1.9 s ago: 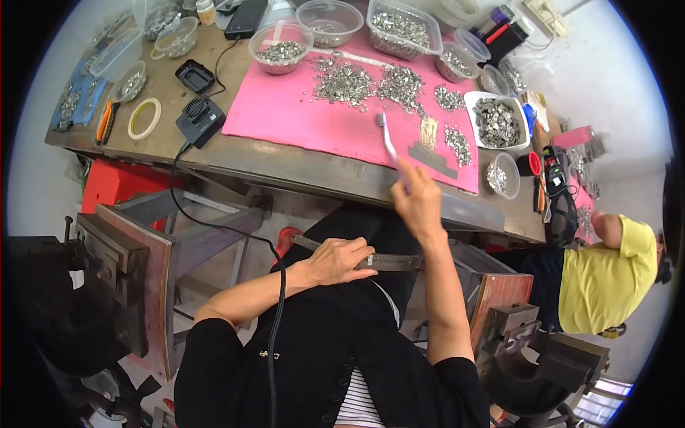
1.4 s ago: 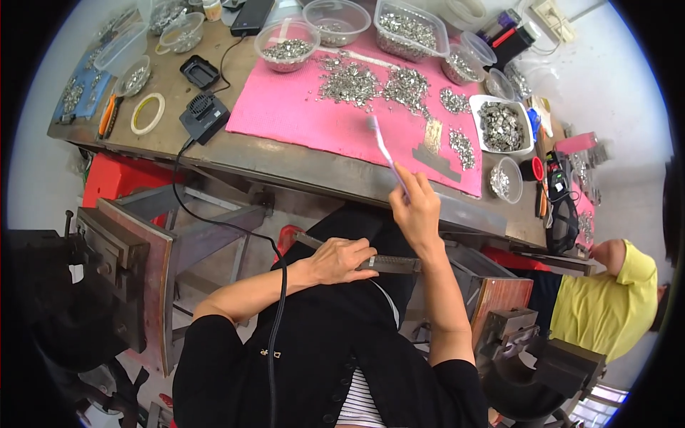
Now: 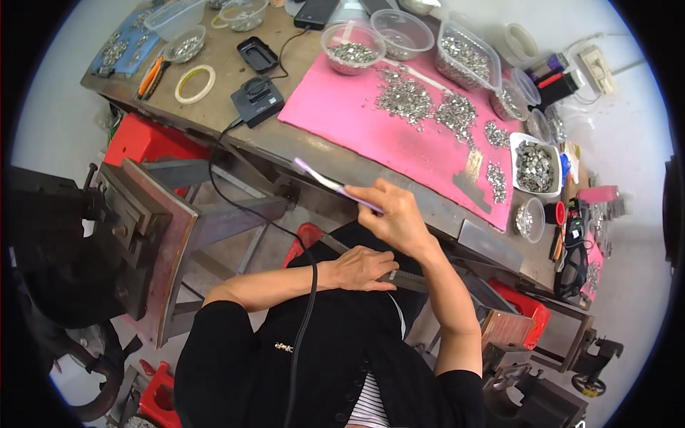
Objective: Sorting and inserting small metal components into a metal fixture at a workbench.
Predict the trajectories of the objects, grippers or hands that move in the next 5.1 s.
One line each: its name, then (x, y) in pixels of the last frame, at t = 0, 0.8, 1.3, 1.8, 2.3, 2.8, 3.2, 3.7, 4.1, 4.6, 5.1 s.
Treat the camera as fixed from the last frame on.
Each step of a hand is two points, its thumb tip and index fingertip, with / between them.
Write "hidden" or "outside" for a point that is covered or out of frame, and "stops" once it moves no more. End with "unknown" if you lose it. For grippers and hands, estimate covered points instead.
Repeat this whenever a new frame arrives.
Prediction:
purple and white toothbrush: (338, 187) (356, 162) (346, 156) (339, 156) (298, 160) (302, 150) (379, 204) (360, 236) (501, 239) (545, 249) (549, 246)
long dark metal fixture: (377, 270) (376, 273) (373, 271) (374, 270) (373, 272) (372, 269) (377, 272) (384, 272) (391, 272) (412, 228) (415, 210)
left hand: (391, 288)/(393, 267) (389, 291)/(392, 271) (389, 290)/(393, 269) (390, 291)/(393, 270) (391, 290)/(393, 269) (389, 292)/(396, 270) (388, 292)/(393, 272) (392, 290)/(399, 275) (397, 290)/(400, 268) (414, 249)/(418, 222) (414, 229)/(419, 200)
right hand: (372, 197)/(358, 176) (382, 182)/(367, 164) (368, 178)/(354, 161) (367, 180)/(351, 163) (330, 171)/(317, 157) (315, 183)/(304, 166) (391, 230)/(386, 209) (371, 256)/(366, 239) (494, 251)/(499, 240) (536, 261)/(545, 258) (437, 236)/(456, 203)

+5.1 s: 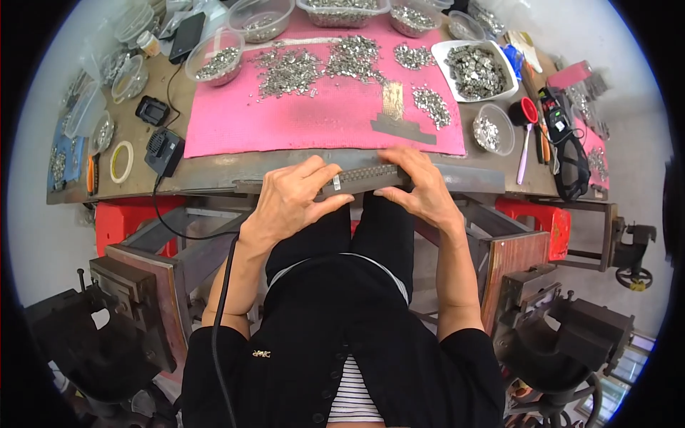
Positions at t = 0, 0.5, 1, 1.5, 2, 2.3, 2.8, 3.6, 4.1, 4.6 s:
long dark metal fixture: (324, 184) (320, 158) (314, 151) (305, 152) stops
clear round plastic bowl of metal pieces: (216, 58) (216, 58) (216, 58) (216, 58) (223, 57) (232, 68) (345, 138) (353, 108) (359, 123) (347, 109)
left hand: (344, 199)/(334, 168) (336, 171)/(332, 143) (332, 165)/(328, 137) (277, 114)/(260, 93) (222, 68)/(207, 69) (223, 90)/(219, 72) (322, 140)/(302, 102) (304, 113)/(320, 89) (306, 105)/(322, 82) (294, 106)/(312, 83)
right hand: (380, 193)/(384, 151) (378, 168)/(384, 141) (379, 165)/(389, 138) (389, 162)/(396, 138) (394, 141)/(395, 129) (380, 132)/(379, 116) (368, 128)/(366, 102) (382, 113)/(375, 92) (384, 106)/(373, 86) (370, 104)/(364, 87)

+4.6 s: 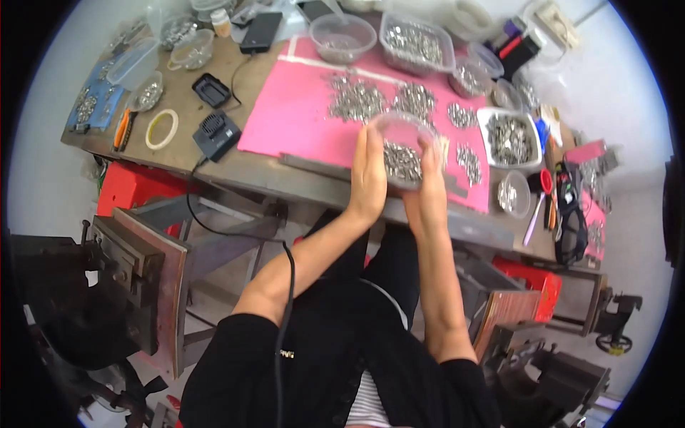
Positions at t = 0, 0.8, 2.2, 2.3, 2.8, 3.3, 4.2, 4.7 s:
clear round plastic bowl of metal pieces: (405, 152) (432, 137) (386, 118) (385, 116) (395, 112) (381, 107) (387, 110) (281, 72)
left hand: (370, 138)/(384, 122) (363, 107)/(336, 63) unknown
right hand: (429, 154)/(421, 136) (459, 136)/(440, 124) (406, 111)/(414, 92) (405, 110)/(414, 90) (412, 106)/(422, 84) (400, 102)/(409, 79) (421, 96)/(395, 96) (419, 142)/(420, 128)

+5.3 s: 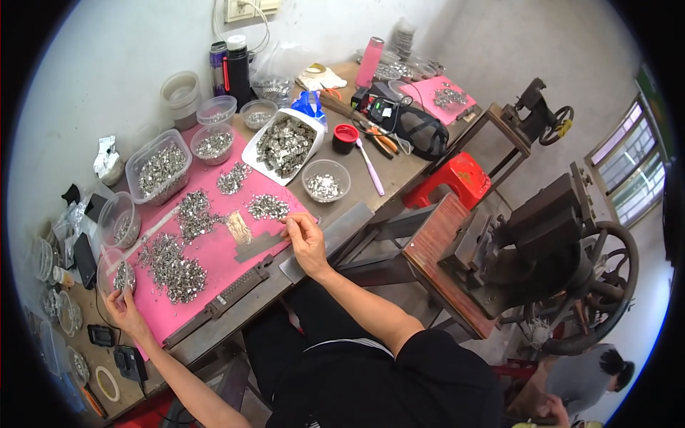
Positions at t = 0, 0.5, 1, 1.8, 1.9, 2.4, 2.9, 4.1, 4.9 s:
left hand: (124, 289)/(120, 290) (176, 297)/(168, 291) (204, 304)/(199, 302) (209, 312)/(201, 306) (208, 312)/(200, 306) stops

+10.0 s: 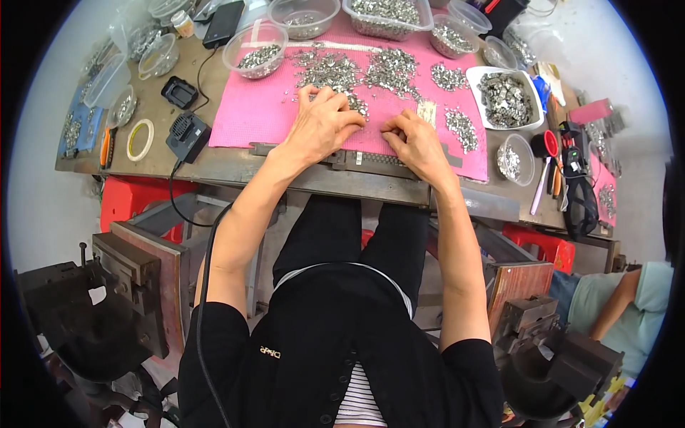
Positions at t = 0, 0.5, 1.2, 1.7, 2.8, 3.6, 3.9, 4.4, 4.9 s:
left hand: (358, 128)/(360, 123) (358, 130)/(359, 126) (358, 132)/(358, 126) (365, 161)/(364, 154) (287, 133)/(284, 129) (292, 127)/(291, 122) (341, 149)/(342, 144) (373, 161)/(375, 156) (290, 121)/(289, 115)
right hand: (385, 133)/(387, 128) (388, 132)/(389, 126) (386, 132)/(388, 127) (378, 162)/(382, 157) (378, 124)/(379, 120) (375, 121)/(379, 118) (391, 158)/(394, 151) (393, 150)/(393, 144) (373, 115)/(376, 113)

